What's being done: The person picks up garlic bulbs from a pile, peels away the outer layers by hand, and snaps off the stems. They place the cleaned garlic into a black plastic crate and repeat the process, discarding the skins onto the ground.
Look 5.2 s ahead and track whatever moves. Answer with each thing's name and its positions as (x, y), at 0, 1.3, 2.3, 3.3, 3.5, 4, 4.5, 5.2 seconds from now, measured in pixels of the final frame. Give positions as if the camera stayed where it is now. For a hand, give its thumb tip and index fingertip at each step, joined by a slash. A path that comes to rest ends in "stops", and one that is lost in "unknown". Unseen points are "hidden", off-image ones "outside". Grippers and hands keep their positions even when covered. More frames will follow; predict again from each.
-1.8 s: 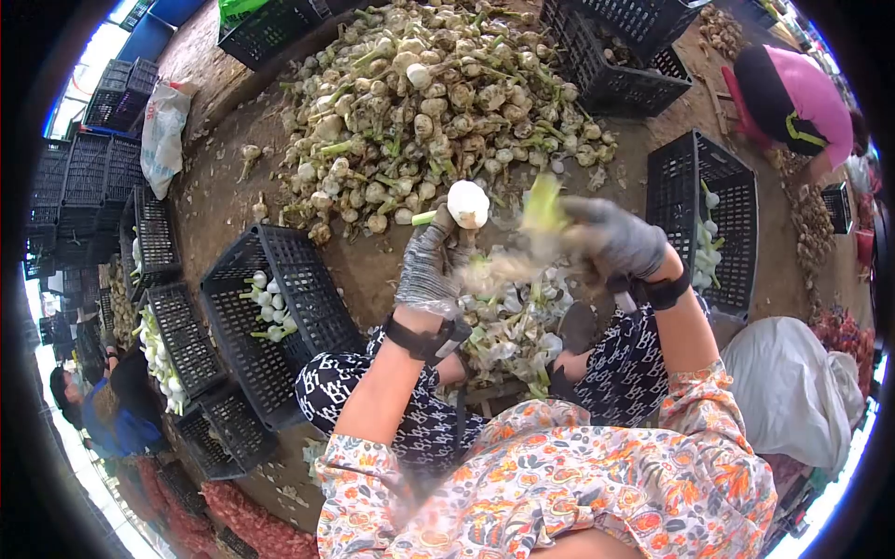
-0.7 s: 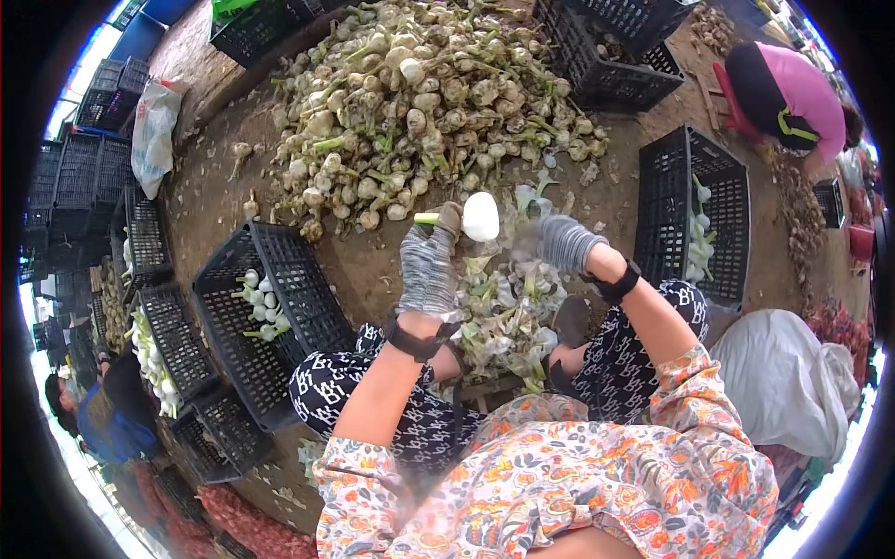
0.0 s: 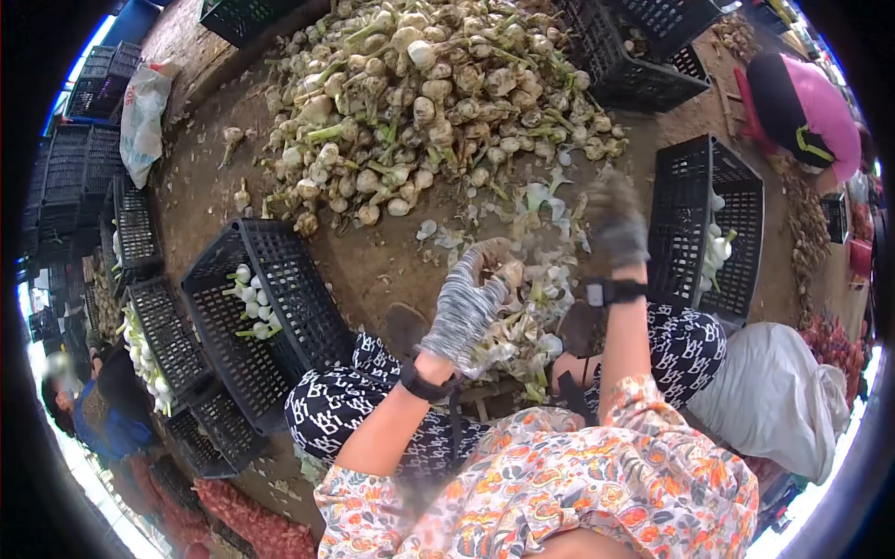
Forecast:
garlic bulb with green stem: hidden (511, 240) (505, 247) (434, 196) (448, 202) (486, 232) (493, 244) (504, 248)
knife with wooden handle: hidden hidden hidden (674, 67) (700, 126) (537, 212) (524, 276) (544, 272)
left hand: (514, 271)/(509, 249) (525, 270)/(499, 221) (539, 271)/(509, 222) (408, 197)/(454, 186) (439, 207)/(471, 191) (516, 250)/(486, 215) (516, 259)/(501, 237) (527, 272)/(513, 252)
right hand: (614, 196)/(600, 178) (536, 239)/(526, 217) (575, 212)/(559, 191) (693, 73)/(673, 68) (719, 135)/(687, 109) (587, 249)/(581, 202) (554, 280)/(560, 258) (570, 283)/(576, 261)

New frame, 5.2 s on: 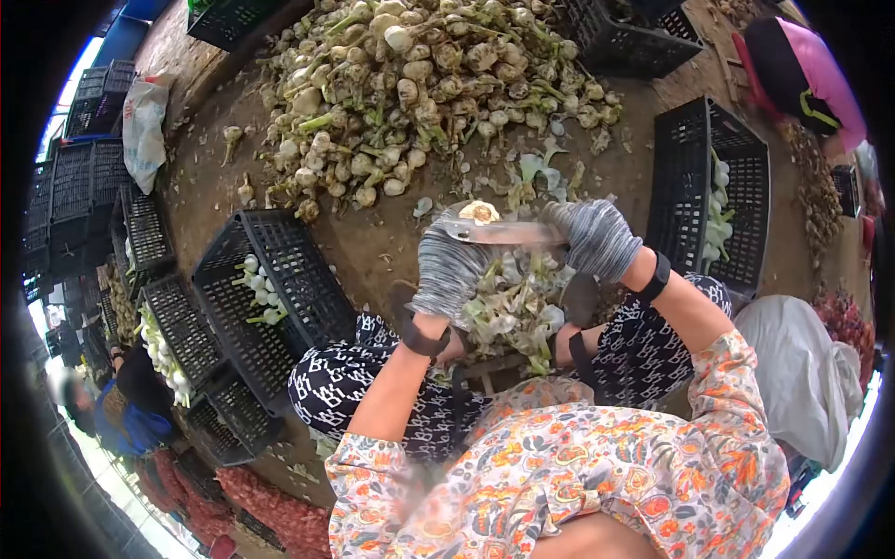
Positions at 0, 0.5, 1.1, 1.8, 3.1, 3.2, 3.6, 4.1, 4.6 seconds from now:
garlic bulb with green stem: (480, 215) (475, 225) (481, 239) (468, 217) (507, 214) (504, 210) (488, 222) (518, 223) (503, 189)
knife with wooden handle: (510, 233) (569, 197) (559, 210) (627, 11) stops
left hand: (503, 238)/(490, 219) (510, 239)/(481, 204) (511, 243)/(498, 235) (446, 182)/(458, 181) (536, 241)/(508, 181) (530, 233)/(507, 180) (465, 195)/(496, 205) (485, 207)/(499, 192) (508, 211)/(486, 185)
right hand: (553, 247)/(557, 225) (589, 217)/(595, 201) (579, 235)/(579, 216) (622, 12)/(615, 13) (525, 205)/(527, 191) (528, 205)/(527, 189) (520, 227)/(512, 209) (533, 227)/(524, 210) (533, 227)/(527, 207)

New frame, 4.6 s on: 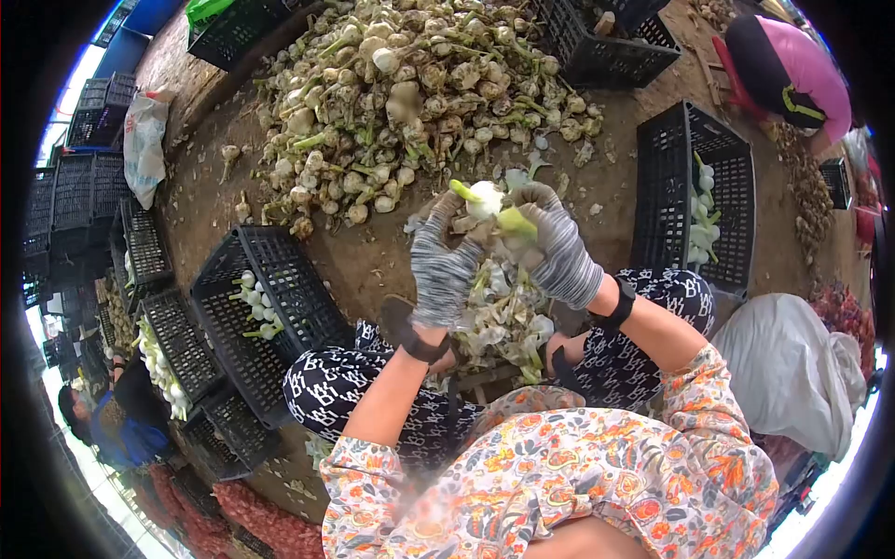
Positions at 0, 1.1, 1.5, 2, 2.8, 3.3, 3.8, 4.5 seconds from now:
garlic bulb with green stem: (484, 200) (489, 233) (463, 225) (275, 315) (281, 349) stops
garlic bulb with long stem: hidden hidden hidden hidden hidden hidden (404, 204) (438, 205)
left hand: (483, 217)/(463, 194) (472, 231)/(473, 217) (434, 224)/(445, 211) (270, 311)/(276, 298) (378, 245)/(387, 238) (351, 215)/(354, 208) (422, 227)/(392, 187) (448, 230)/(434, 185)
right hand: (509, 232)/(502, 212) (508, 219)/(508, 217) (492, 258)/(491, 245) (509, 205)/(510, 200) (488, 177)/(487, 168) (454, 184)/(450, 173) (427, 179)/(417, 182) (459, 185)/(460, 180)

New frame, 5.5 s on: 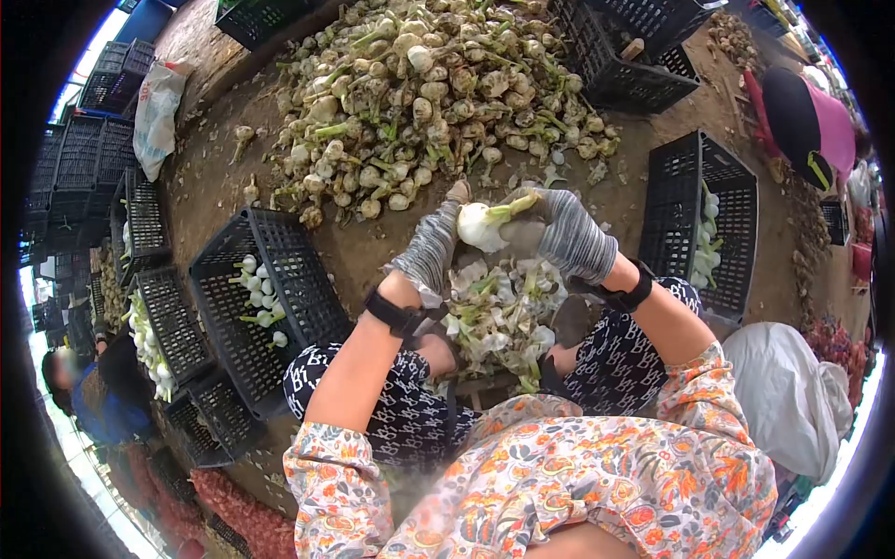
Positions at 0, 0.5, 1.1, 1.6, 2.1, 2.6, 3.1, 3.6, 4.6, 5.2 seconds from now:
garlic bulb with long stem: (480, 225) (500, 209) (493, 186) (488, 200) (463, 202) (245, 310) hidden hidden hidden hidden
garlic bulb with green stem: hidden hidden hidden hidden hidden hidden hidden (445, 196) (436, 232) (471, 244)
left hand: (453, 188)/(486, 218) (476, 194)/(495, 187) (489, 204)/(477, 171) (480, 210)/(480, 190) (429, 197)/(454, 182) (239, 299)/(249, 281) (312, 223)/(332, 220) (437, 235)/(411, 203) (408, 208)/(437, 217) (459, 244)/(459, 219)
right hand: (507, 229)/(499, 214) (520, 219)/(509, 204) (520, 215)/(514, 194) (551, 186)/(533, 176) (529, 284)/(508, 261) (502, 220)/(509, 206) (492, 163)/(487, 153) (454, 173)/(457, 183) (480, 249)/(464, 231) (514, 213)/(495, 207)

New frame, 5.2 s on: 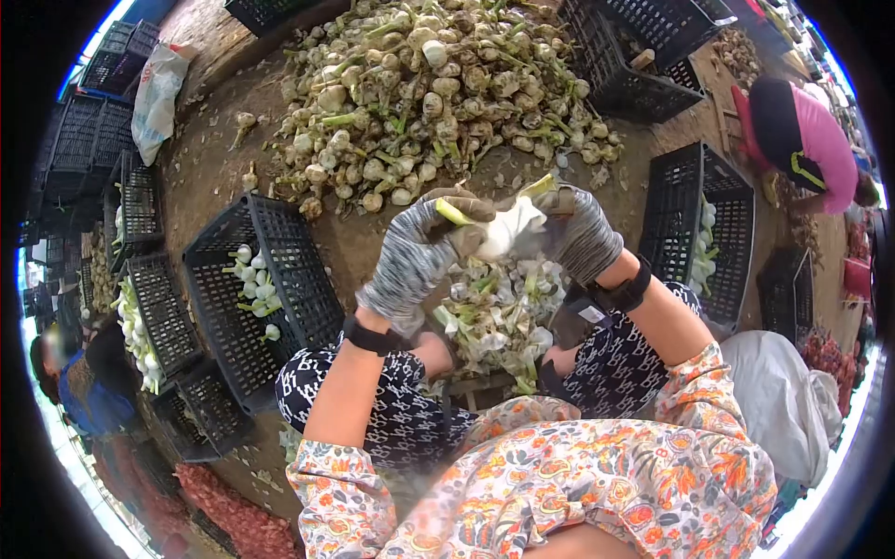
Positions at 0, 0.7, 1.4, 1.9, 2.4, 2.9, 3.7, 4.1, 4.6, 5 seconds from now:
garlic bulb with green stem: (492, 238) (466, 224) (484, 206) (468, 217) (462, 213) (432, 213) hidden hidden hidden hidden
garlic bulb with long stem: hidden hidden hidden hidden hidden hidden hidden (409, 207) (452, 236) (464, 245)
left hand: (484, 236)/(483, 211) (435, 213)/(455, 199) (453, 202)/(469, 197) (443, 215)/(455, 215) (425, 206)/(451, 197) (398, 211)/(415, 209) (301, 243)/(310, 236) (403, 236)/(377, 216) (479, 258)/(448, 213) (455, 241)/(471, 232)
right hand: (536, 209)/(516, 203) (503, 274)/(493, 272) (601, 179)/(574, 193) (503, 222)/(499, 198) (542, 231)/(514, 213) (496, 278)/(486, 277) (429, 182)/(426, 174) (418, 189)/(421, 197) (472, 212)/(468, 208) (503, 239)/(493, 224)

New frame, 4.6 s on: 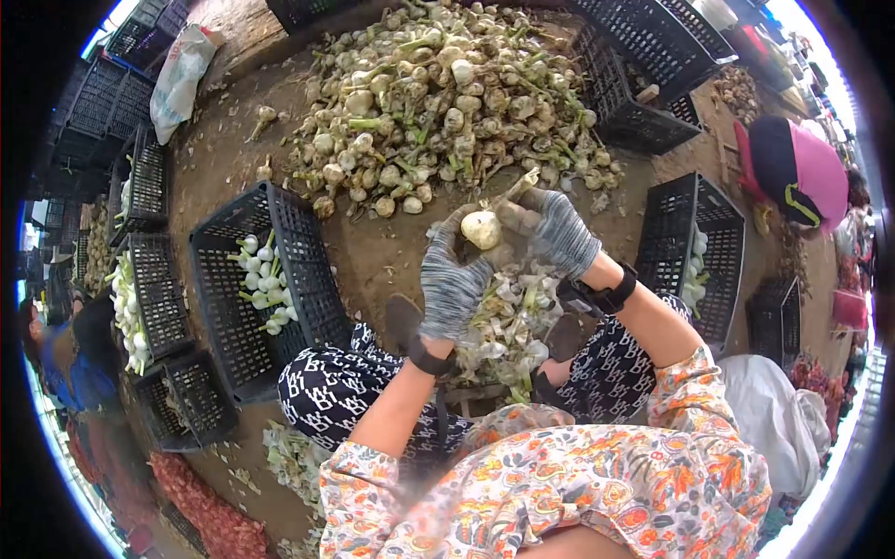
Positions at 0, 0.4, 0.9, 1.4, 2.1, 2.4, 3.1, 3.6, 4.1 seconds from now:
garlic bulb with long stem: (481, 229) (493, 236) (509, 228) (512, 231) (515, 221) (521, 222) (492, 236) (345, 265) hidden
left hand: (506, 249)/(478, 210) (489, 229)/(499, 227) (477, 200)/(486, 207) (492, 197)/(532, 215) (505, 218)/(509, 196) (509, 219)/(514, 203) (494, 219)/(494, 213) (323, 247)/(343, 243) (290, 220)/(310, 214)
right hand: (501, 209)/(495, 207) (529, 232)/(518, 222) (533, 230)/(523, 216) (556, 227)/(533, 206) (550, 225)/(537, 212) (570, 191)/(552, 186) (522, 213)/(521, 190) (494, 276)/(489, 269) (419, 172)/(419, 159)

